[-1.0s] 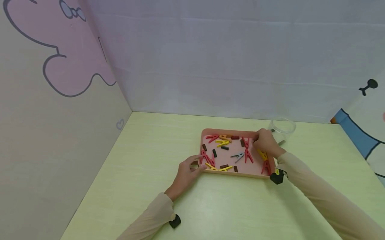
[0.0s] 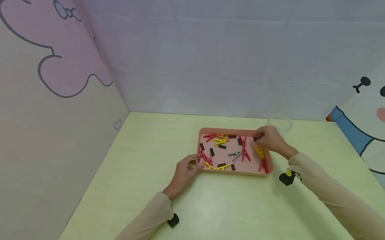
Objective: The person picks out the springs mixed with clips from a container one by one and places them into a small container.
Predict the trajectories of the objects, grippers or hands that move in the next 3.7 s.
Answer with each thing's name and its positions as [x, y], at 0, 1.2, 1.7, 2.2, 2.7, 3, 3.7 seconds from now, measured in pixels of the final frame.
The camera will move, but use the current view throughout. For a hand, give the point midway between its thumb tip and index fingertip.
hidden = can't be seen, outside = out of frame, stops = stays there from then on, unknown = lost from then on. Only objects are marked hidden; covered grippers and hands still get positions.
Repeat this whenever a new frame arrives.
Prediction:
small dark brown spring: [256, 139] [265, 131] [269, 127] [273, 124] stops
right hand: [254, 140] [264, 131] [268, 127] [271, 124] stops

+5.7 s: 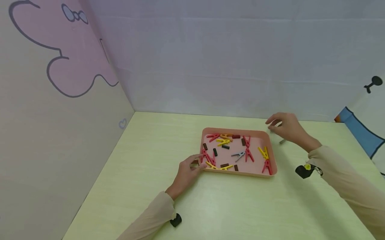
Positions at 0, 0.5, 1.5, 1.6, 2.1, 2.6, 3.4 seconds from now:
right hand: [267, 126] [263, 130] [253, 134] [251, 135] [246, 137] [241, 140] [240, 145]

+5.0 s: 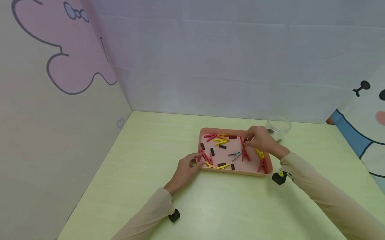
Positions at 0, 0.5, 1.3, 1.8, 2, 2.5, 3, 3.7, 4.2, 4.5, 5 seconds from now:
small dark brown spring: [246, 140] [252, 138] [258, 135] [262, 132] [264, 130] [270, 124] [274, 122] [274, 121] [276, 133] stops
right hand: [244, 141] [248, 140] [257, 137] [261, 133] [263, 131] [268, 126] [272, 123] [271, 122] [272, 120] [270, 120] [265, 122]

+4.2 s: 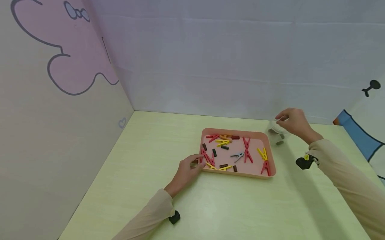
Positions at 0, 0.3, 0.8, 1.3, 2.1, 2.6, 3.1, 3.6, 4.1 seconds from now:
right hand: [276, 121] [274, 121] [269, 123] [263, 127] [249, 130] [242, 135] [235, 138] [233, 138] [231, 138]

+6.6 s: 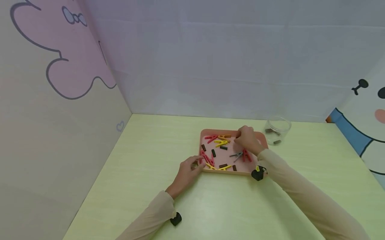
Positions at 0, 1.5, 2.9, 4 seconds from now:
small reddish-brown spring: [237, 136] [250, 134] [263, 124] [271, 119]
right hand: [235, 140] [248, 136] [261, 126] [267, 121]

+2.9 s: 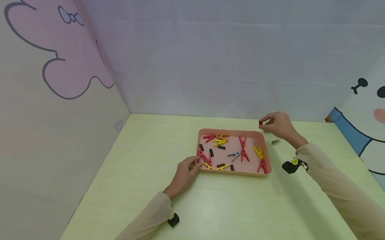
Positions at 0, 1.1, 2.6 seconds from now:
small reddish-brown spring: [260, 123] [269, 119] [267, 135]
right hand: [258, 125] [265, 120] [269, 120]

